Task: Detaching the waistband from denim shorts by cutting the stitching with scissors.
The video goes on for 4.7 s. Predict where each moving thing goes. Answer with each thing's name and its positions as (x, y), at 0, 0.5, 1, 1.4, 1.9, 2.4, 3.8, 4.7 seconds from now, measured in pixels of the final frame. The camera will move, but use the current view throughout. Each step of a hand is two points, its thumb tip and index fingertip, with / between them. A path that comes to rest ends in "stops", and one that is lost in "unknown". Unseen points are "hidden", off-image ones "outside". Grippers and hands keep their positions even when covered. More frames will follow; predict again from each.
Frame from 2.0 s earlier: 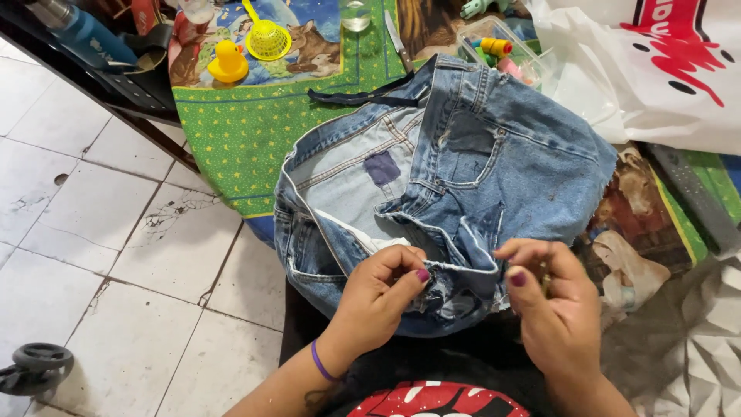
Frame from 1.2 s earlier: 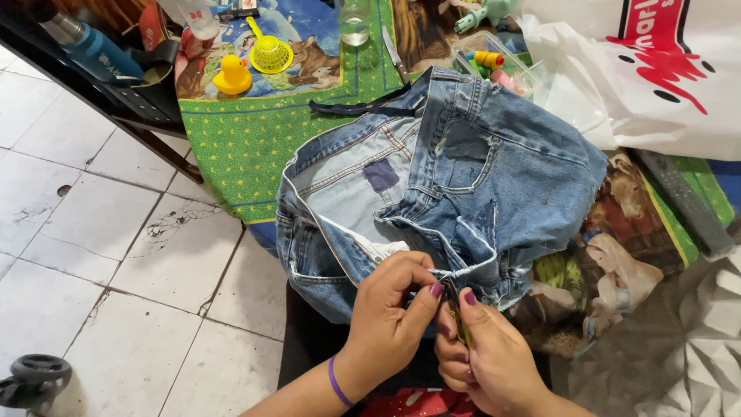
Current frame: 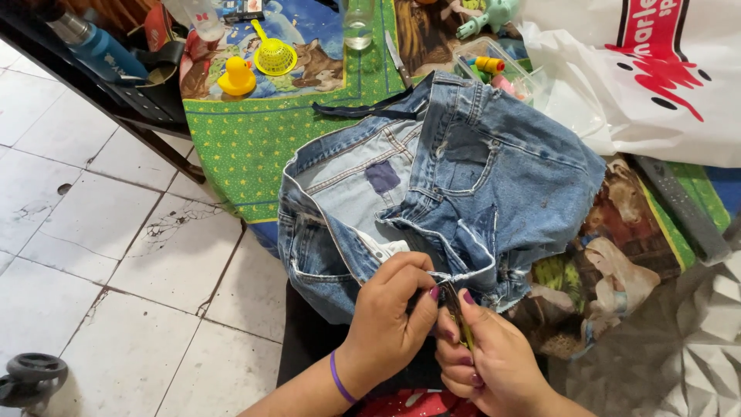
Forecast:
yellow-handled thread snips: (457, 314) (454, 309) (457, 313) (456, 315) (452, 313) (467, 297) hidden (458, 312)
left hand: (431, 288)/(431, 292) (430, 289)/(430, 291) (430, 286)/(431, 281) (431, 290)/(432, 292) (426, 289)/(428, 290) (427, 282)/(419, 290) (421, 270)/(410, 286) (433, 277)/(430, 286)
right hand: (464, 288)/(454, 337) (460, 286)/(462, 339) (461, 287)/(454, 337) (459, 289)/(456, 338) (455, 290)/(461, 341) (445, 294)/(450, 289) (498, 268)/(491, 253) (460, 287)/(450, 324)

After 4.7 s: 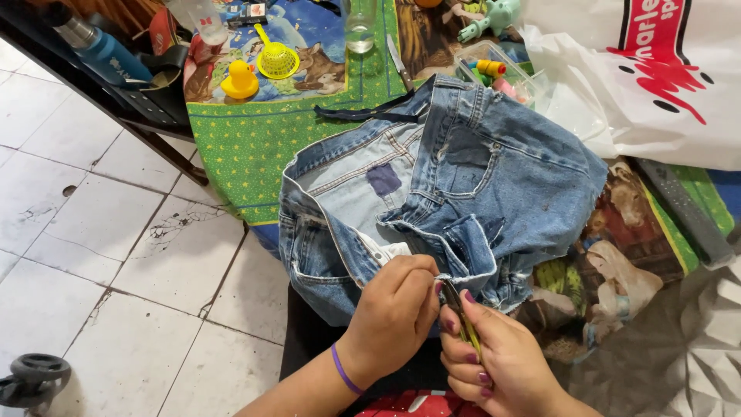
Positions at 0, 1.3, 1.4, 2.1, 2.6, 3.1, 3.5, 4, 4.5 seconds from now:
blue denim shorts: (442, 203) (444, 204) (443, 203) (444, 203) (444, 202) (441, 200) (436, 195) (430, 190) (431, 202)
yellow-handled thread snips: (461, 315) (480, 316) (482, 317) (490, 317) (475, 326) (546, 284) (545, 213) (444, 206) (435, 282)
small denim strip: (471, 255) (467, 260) (467, 259) (468, 261) (463, 260) (497, 254) (482, 221) (358, 173) (358, 173)
left hand: (436, 280)/(433, 288) (430, 285)/(430, 292) (428, 283)/(430, 290) (434, 291)/(433, 293) (436, 288)/(436, 287) (385, 255)/(385, 257) (401, 302)/(405, 262) (363, 256)/(367, 252) (351, 214)/(354, 215)
right hand: (463, 289)/(453, 327) (454, 311)/(484, 333) (455, 310)/(481, 334) (465, 312)/(475, 325) (449, 319)/(468, 334) (507, 275)/(508, 268) (516, 219)/(498, 202) (420, 201)/(399, 187) (409, 285)/(442, 298)

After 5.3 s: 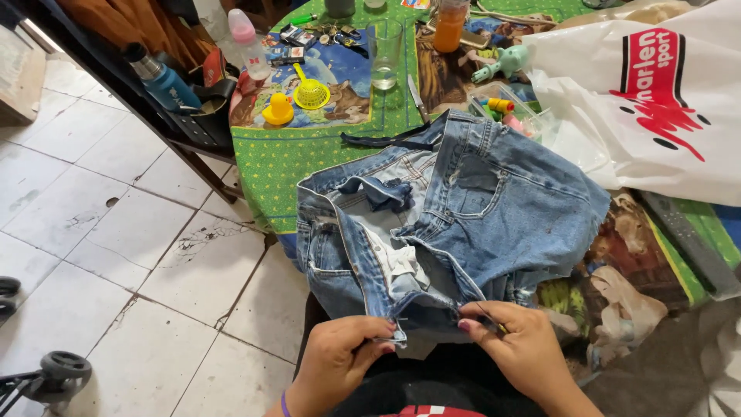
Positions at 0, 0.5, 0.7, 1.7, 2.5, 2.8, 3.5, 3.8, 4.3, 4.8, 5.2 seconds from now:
blue denim shorts: (449, 225) (440, 218) (431, 215) (440, 220) (446, 220) (445, 221) (464, 220) stops
yellow-handled thread snips: (492, 323) (560, 280) (555, 280) (505, 308) (518, 296) (516, 294) (563, 255) (476, 266) (493, 201) (507, 232) (509, 234)
left hand: (392, 343)/(391, 336) (340, 300)/(335, 291) (331, 273)/(328, 265) (334, 257)/(335, 240) (340, 281)/(340, 261) (330, 272)/(326, 268) (385, 281)/(387, 275) (387, 288)/(390, 283) (377, 319)/(394, 322) (388, 301)/(388, 298) (398, 296)/(397, 287)
right hand: (463, 324)/(461, 313) (526, 274)/(526, 271) (524, 276)/(524, 261) (479, 303)/(476, 291) (497, 298)/(496, 281) (497, 295)/(493, 278) (541, 258)/(561, 249) (461, 265)/(459, 228) (488, 202)/(497, 206) (482, 233)/(500, 244) (488, 233)/(501, 248)

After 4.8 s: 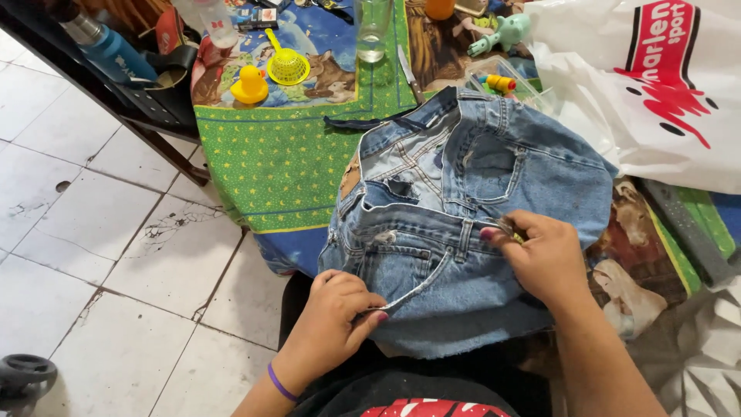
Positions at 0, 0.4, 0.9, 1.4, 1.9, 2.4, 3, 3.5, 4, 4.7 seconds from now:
yellow-handled thread snips: (513, 232) (515, 234) (517, 261) (518, 266) (477, 327) (525, 311) (518, 283) (510, 307) (520, 297) (468, 307)
left hand: (386, 314)/(384, 308) (396, 307)/(395, 296) (470, 283)/(454, 264) (462, 287)/(441, 289) (451, 283)/(452, 291) (413, 266)/(406, 292) (421, 281)/(410, 285) (419, 273)/(423, 267) (416, 267)/(409, 272) (425, 281)/(416, 284)
right hand: (486, 232)/(505, 244) (493, 232)/(506, 249) (492, 259)/(498, 277) (493, 262)/(501, 282) (457, 316)/(469, 309) (499, 304)/(500, 291) (494, 273)/(484, 261) (476, 303)/(481, 307) (486, 298)/(502, 276) (461, 323)/(468, 305)

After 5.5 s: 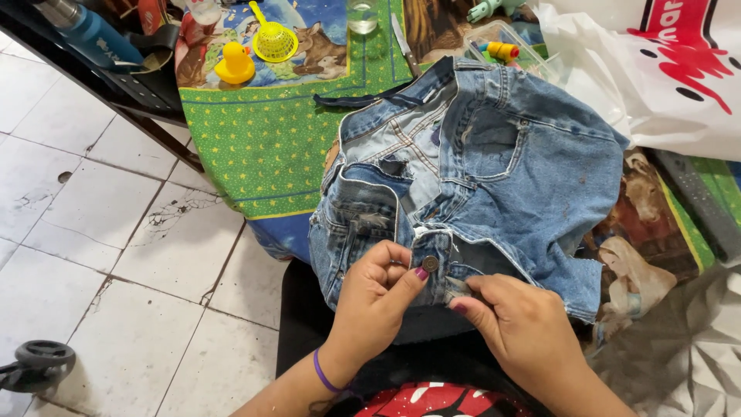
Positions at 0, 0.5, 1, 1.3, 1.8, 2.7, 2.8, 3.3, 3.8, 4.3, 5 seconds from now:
yellow-handled thread snips: (462, 286) (467, 298) (468, 290) (466, 287) (465, 289) (469, 303) (479, 299) (478, 312) (507, 292) (491, 293) (502, 294)
left hand: (424, 270)/(415, 275) (424, 270)/(413, 275) (428, 272)/(418, 279) (430, 276)/(419, 282) (430, 278)/(418, 283) (451, 302)/(444, 287) (446, 290)/(439, 284) (446, 287)/(442, 283) (440, 279)/(414, 287) (443, 281)/(432, 282) (443, 281)/(434, 280)
right hand: (457, 305)/(467, 287) (465, 311)/(465, 299) (464, 306)/(471, 292) (463, 305)/(472, 291) (462, 308)/(471, 294) (477, 300)/(463, 326) (487, 293)/(471, 320) (463, 291)/(458, 279) (491, 277)/(480, 275) (462, 279)/(460, 271) (484, 282)/(476, 283)

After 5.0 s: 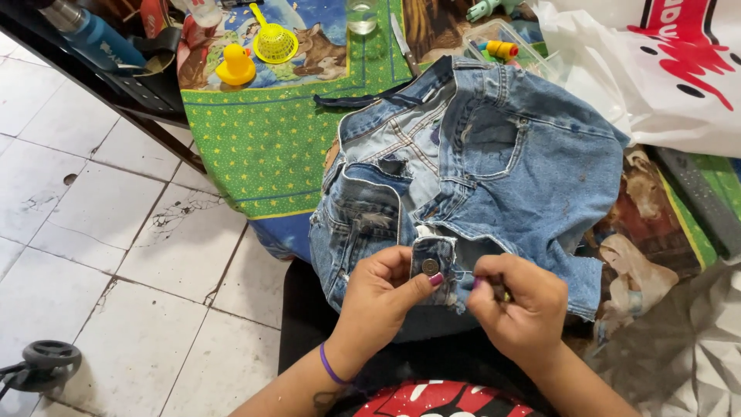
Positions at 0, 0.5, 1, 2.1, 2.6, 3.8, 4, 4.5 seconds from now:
yellow-handled thread snips: (500, 291) (487, 291) (493, 288) (489, 280) (473, 293) (475, 297) stops
left hand: (442, 278)/(433, 278) (445, 281)/(435, 279) (445, 280)/(433, 282) (441, 274)/(435, 269) (442, 279)/(439, 264) (445, 283)/(442, 269) (446, 284)/(443, 272) (447, 287)/(443, 276)
right hand: (483, 280)/(475, 281) (463, 278)/(457, 279) (468, 279)/(462, 269) (481, 287)/(464, 299) (469, 304)/(463, 326) (474, 307)/(469, 335) stops

